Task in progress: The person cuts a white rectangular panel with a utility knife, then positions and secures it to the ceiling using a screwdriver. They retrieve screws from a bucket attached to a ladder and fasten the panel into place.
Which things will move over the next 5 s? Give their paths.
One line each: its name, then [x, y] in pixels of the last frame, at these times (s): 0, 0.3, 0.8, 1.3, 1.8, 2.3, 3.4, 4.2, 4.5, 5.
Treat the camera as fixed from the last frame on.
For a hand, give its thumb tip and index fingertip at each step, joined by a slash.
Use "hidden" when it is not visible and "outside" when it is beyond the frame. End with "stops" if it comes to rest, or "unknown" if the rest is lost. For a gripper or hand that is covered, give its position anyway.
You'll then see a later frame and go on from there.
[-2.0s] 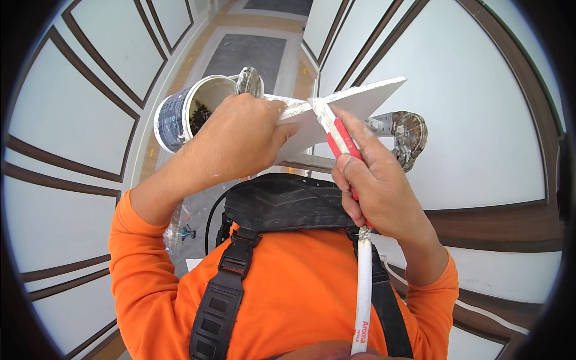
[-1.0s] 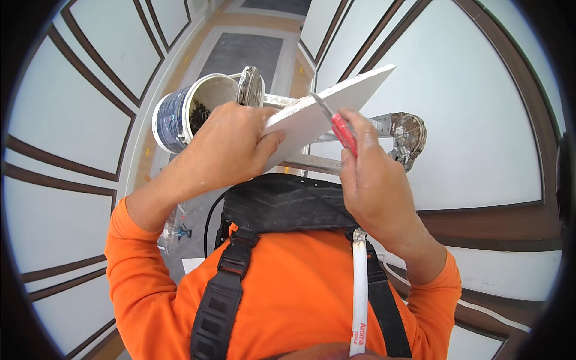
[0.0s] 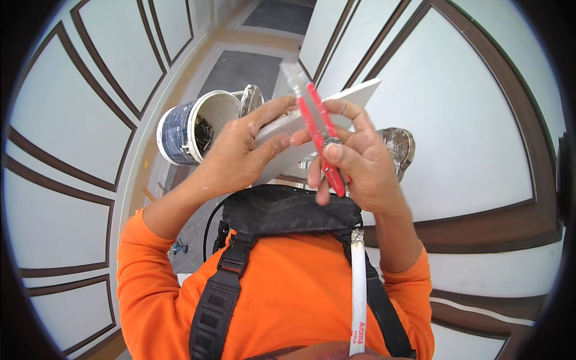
white rectangular drywall panel: [306, 130] [311, 133] [313, 126] [315, 127] [305, 130] [305, 118] [335, 126] [338, 133] [334, 129] [332, 128]
red utility knife: [319, 130] [301, 131] [291, 134] [291, 131] [336, 125] [396, 114] [378, 160] [367, 166] [368, 136] [337, 149]
left hand: [289, 139]/[296, 105] [288, 127]/[308, 117] [278, 121]/[296, 117] [282, 123]/[298, 119] [281, 136]/[273, 114] [267, 109]/[264, 107] [309, 141]/[309, 127] [311, 153]/[319, 135] [309, 146]/[311, 131] [307, 148]/[311, 129]
right hand: [331, 138]/[322, 108] [314, 146]/[314, 129] [305, 158]/[302, 143] [293, 153]/[307, 141] [333, 146]/[337, 120] [382, 130]/[385, 103] [367, 137]/[363, 148] [352, 154]/[356, 151] [360, 139]/[367, 120] [343, 167]/[348, 156]

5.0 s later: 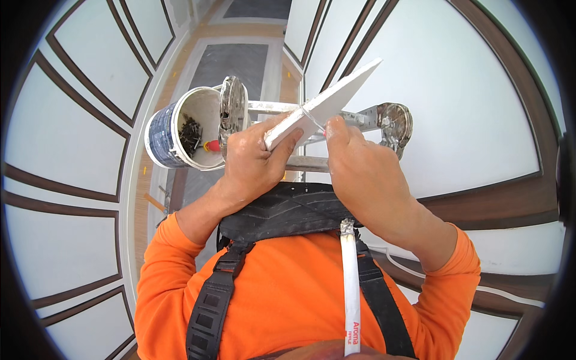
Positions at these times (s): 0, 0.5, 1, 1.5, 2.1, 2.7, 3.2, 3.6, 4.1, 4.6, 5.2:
white rectangular drywall panel: [319, 112] [314, 111] [315, 113] [313, 110] [310, 111] [312, 114] [312, 110] [310, 109] [308, 106] stops
red utility knife: [327, 133] [358, 131] [348, 147] [334, 147] [312, 137] [315, 133] [346, 135] [341, 158] [333, 158] [313, 137] [300, 114]
left hand: [294, 136]/[296, 115] [290, 136]/[289, 119] [291, 139]/[289, 122] [284, 139]/[285, 118] [286, 138]/[288, 119] [290, 143]/[289, 121] [286, 137]/[286, 117] [284, 136]/[284, 114] [281, 139]/[284, 119] [285, 139]/[285, 126] [281, 139]/[283, 117]
right hand: [336, 151]/[340, 139] [343, 126]/[345, 128] [330, 129]/[340, 143] [315, 126]/[324, 130] [322, 153]/[324, 137] [327, 157]/[327, 137] [334, 130]/[338, 123] [325, 128]/[318, 141] [309, 126]/[313, 144] [321, 145]/[326, 130] [313, 135]/[310, 120]

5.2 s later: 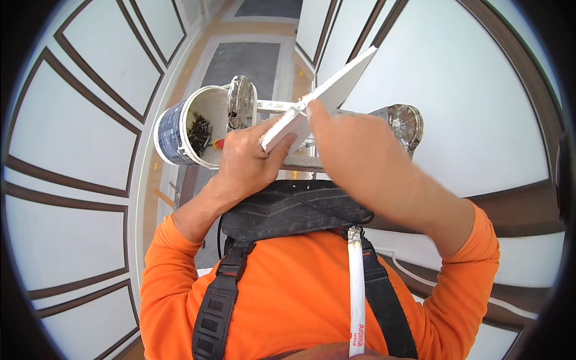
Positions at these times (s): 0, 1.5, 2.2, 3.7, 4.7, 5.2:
white rectangular drywall panel: [318, 103] [308, 105] [302, 98] [315, 107] [309, 110] [310, 108]
red utility knife: [309, 113] [337, 105] [305, 86] [329, 120] [314, 136] [302, 126]
left hand: [290, 139]/[292, 117] [283, 116]/[282, 107] [283, 111]/[282, 99] [292, 140]/[294, 120] [284, 143]/[285, 123] [285, 144]/[285, 122]
right hand: [321, 136]/[319, 120] [340, 115]/[341, 98] [325, 107]/[320, 89] [327, 128]/[339, 129] [309, 147]/[318, 138] [307, 144]/[314, 122]

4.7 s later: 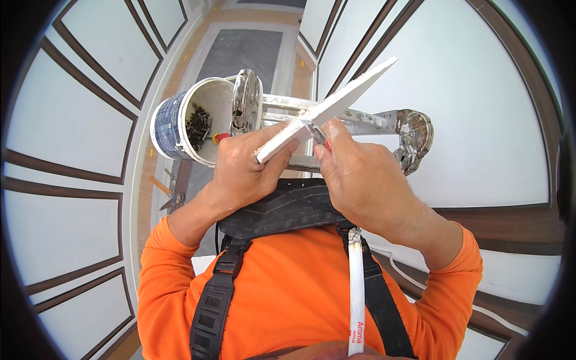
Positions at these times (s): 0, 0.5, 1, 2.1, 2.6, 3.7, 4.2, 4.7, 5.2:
white rectangular drywall panel: [320, 112] [322, 110] [325, 115] [323, 114] [325, 115] [336, 129] [333, 131] [330, 132] [330, 137]
red utility knife: [326, 143] [312, 131] [357, 153] [350, 171] [353, 162] [372, 179] [357, 146] [353, 162] [347, 112]
left hand: [291, 146]/[293, 125] [293, 148]/[295, 125] [297, 151]/[299, 130] [293, 150]/[299, 125] [295, 150]/[299, 129] [302, 167]/[314, 144] [301, 172]/[306, 151] [301, 174]/[305, 153] [297, 180]/[305, 152]
right hand: [320, 155]/[329, 144] [318, 152]/[326, 127] [337, 142]/[352, 153] [327, 141]/[331, 161] [329, 134]/[337, 145] [355, 176]/[363, 184] [372, 158]/[377, 141] [372, 164]/[381, 162] [348, 126]/[360, 115]

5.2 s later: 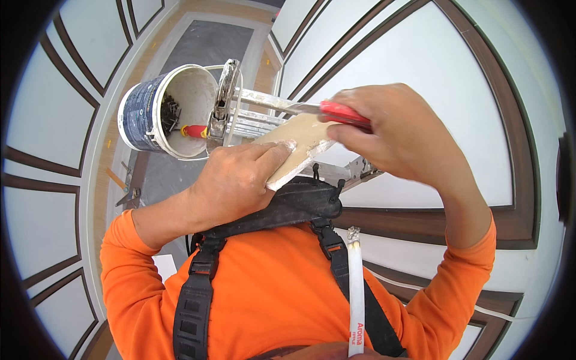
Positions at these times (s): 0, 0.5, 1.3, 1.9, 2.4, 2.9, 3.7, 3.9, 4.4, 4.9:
white rectangular drywall panel: [311, 136] [301, 136] [302, 134] [306, 80] [475, 17] hidden hidden hidden hidden hidden
red utility knife: [342, 113] [309, 103] [174, 111] [184, 125] [194, 138] [194, 138] hidden hidden hidden hidden
left hand: [274, 177]/[285, 149] [274, 169]/[288, 145] [286, 151]/[296, 128] [262, 68]/[260, 41] unknown
right hand: [337, 127]/[347, 117] [314, 113]/[329, 115] [201, 91]/[203, 91] outside [535, 109]/[539, 104] unknown

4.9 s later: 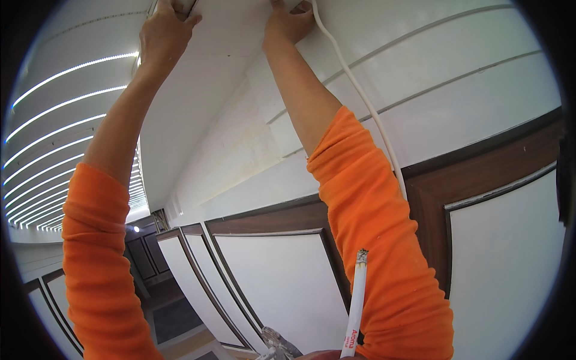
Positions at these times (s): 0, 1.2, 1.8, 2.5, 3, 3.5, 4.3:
white rectangular drywall panel: [236, 11] outside outside [255, 2] outside outside [226, 27]
left hand: [199, 7]/[181, 13] [198, 9]/[190, 13] [203, 7]/[188, 14] [206, 2]/[194, 8] [204, 4]/[193, 13] outside outside
right hand: outside/[300, 3] [240, 9]/[298, 6] [242, 13]/[290, 3] outside/[319, 1] [244, 0]/outside outside [213, 34]/[264, 28]

